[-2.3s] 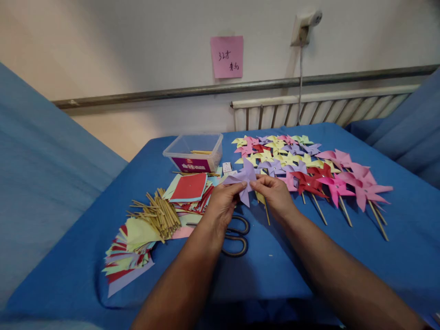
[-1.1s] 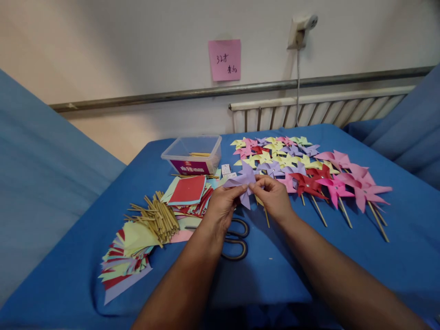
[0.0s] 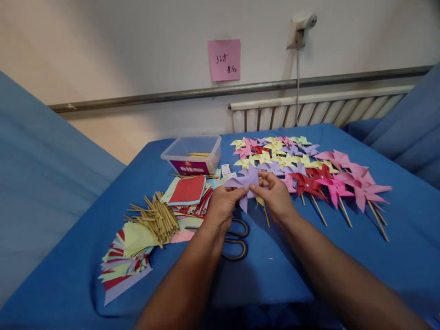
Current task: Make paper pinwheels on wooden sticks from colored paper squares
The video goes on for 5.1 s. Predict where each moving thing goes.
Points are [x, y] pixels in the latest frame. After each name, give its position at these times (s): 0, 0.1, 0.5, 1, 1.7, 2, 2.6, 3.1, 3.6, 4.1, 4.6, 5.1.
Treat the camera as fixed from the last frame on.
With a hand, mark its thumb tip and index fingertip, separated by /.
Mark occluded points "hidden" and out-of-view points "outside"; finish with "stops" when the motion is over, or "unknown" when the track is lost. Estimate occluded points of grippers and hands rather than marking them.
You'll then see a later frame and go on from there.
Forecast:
purple paper pinwheel: [247, 185] [247, 185] [247, 184] [245, 191] [221, 174] [217, 172] [221, 174] [222, 173] [223, 173] [226, 175] stops
left hand: [252, 189]/[249, 189] [253, 189]/[249, 189] [247, 187]/[244, 181] [248, 194]/[243, 194] [223, 176]/[214, 178] [217, 175]/[209, 176] [221, 176]/[214, 177] [223, 176]/[216, 178] [223, 176]/[217, 177] [230, 181]/[229, 180] stops
right hand: [249, 185]/[254, 174] [249, 186]/[253, 176] [249, 185]/[254, 177] [244, 191]/[249, 182] [238, 198]/[234, 197] [239, 198]/[237, 198] [238, 194]/[238, 196] [239, 191]/[239, 192] [239, 191]/[237, 190] [236, 185]/[234, 184] stops

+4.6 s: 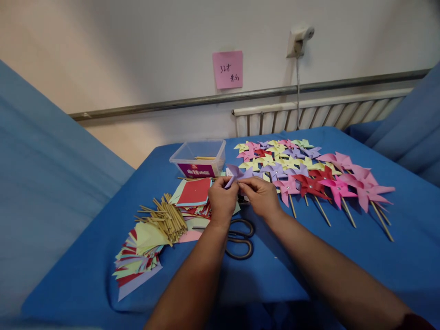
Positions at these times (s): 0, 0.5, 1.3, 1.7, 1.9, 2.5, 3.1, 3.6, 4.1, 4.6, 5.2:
right hand: [242, 184]/[236, 184] [240, 184]/[237, 186] [243, 182]/[241, 182] [244, 183]/[241, 181] [246, 182]/[242, 182] [246, 181]/[245, 182] [236, 191]/[235, 193] [236, 192]/[234, 194] [237, 192]/[235, 190] [242, 185]/[241, 182] [244, 183]/[244, 182]

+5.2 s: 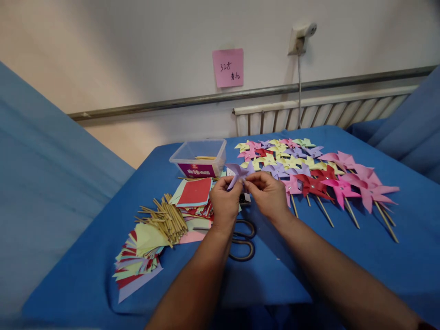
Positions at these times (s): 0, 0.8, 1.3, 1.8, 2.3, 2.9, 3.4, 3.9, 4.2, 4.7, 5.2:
purple paper pinwheel: [239, 173] [241, 174] [241, 174] [241, 175] [245, 174] [248, 177] [248, 177] [241, 175] [241, 182] [245, 175] [251, 179]
left hand: [242, 180]/[239, 180] [244, 182]/[242, 180] [244, 181]/[242, 179] [244, 183]/[243, 180] [245, 183]/[243, 181] [247, 183]/[244, 182] [247, 182]/[244, 180] [238, 179]/[236, 178] [240, 184]/[242, 180] [243, 186]/[244, 179] [255, 194]/[257, 181]
right hand: [245, 183]/[245, 182] [248, 182]/[246, 182] [248, 182]/[247, 182] [247, 182]/[247, 181] [246, 180]/[255, 164] [246, 180]/[249, 178] [247, 179]/[248, 178] [251, 177]/[257, 170] [244, 183]/[240, 181] [249, 180]/[244, 176] [252, 176]/[251, 177]

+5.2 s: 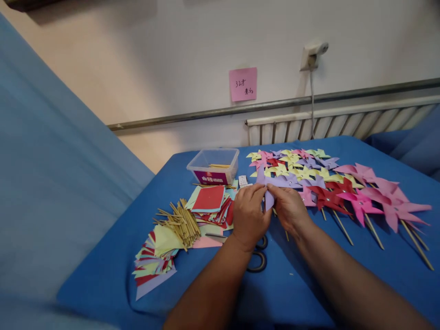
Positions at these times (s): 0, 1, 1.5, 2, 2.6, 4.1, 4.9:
purple paper pinwheel: [265, 186] [264, 196] [265, 194] [268, 187] stops
wooden stick: hidden hidden hidden [258, 221] [260, 210] [264, 212] [264, 212]
left hand: [269, 201]/[271, 188] [177, 217]/[182, 216] [186, 203]/[189, 205] [258, 190]/[256, 191] [268, 192]/[263, 187] [272, 195]/[267, 192] [272, 195]/[266, 197]
right hand: [267, 184]/[265, 185] [266, 194]/[264, 200] [266, 193]/[262, 195] [269, 188]/[265, 191] [271, 186]/[267, 189] [271, 186]/[268, 194] [271, 188]/[267, 197]

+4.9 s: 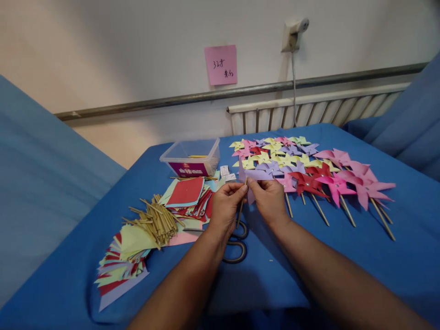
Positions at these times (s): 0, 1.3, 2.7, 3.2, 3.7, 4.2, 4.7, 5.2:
purple paper pinwheel: [249, 178] [240, 179] [244, 182] [242, 184] [241, 185] [236, 185] [234, 186] [232, 183]
wooden stick: [241, 205] [232, 201] [240, 220] [236, 223] [234, 220] [227, 223] stops
left hand: [249, 187]/[245, 188] [238, 183]/[235, 182] [245, 185]/[245, 191] [246, 188]/[242, 192] [244, 188]/[239, 187] [238, 186]/[236, 183] [236, 186]/[234, 181] [233, 186]/[231, 179]
right hand: [248, 178]/[245, 188] [248, 184]/[240, 182] [244, 180]/[245, 180] [242, 185]/[244, 183] [241, 186]/[242, 184] [241, 184]/[242, 179] [234, 193]/[238, 182] [237, 189]/[244, 173]

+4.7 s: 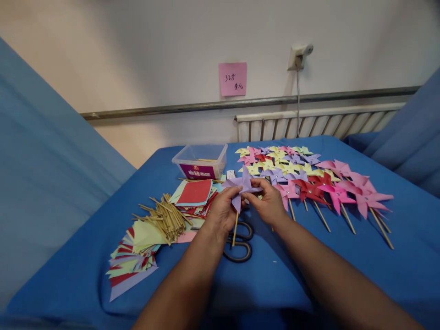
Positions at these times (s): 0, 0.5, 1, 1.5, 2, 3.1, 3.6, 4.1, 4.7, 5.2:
right hand: [243, 194]/[246, 184] [247, 190]/[253, 177] [246, 190]/[248, 189] [248, 188]/[251, 188] [249, 186]/[250, 186] [256, 178]/[255, 184] [257, 177]/[258, 187] [240, 194]/[247, 185] [247, 186]/[249, 189] [258, 178]/[256, 184]

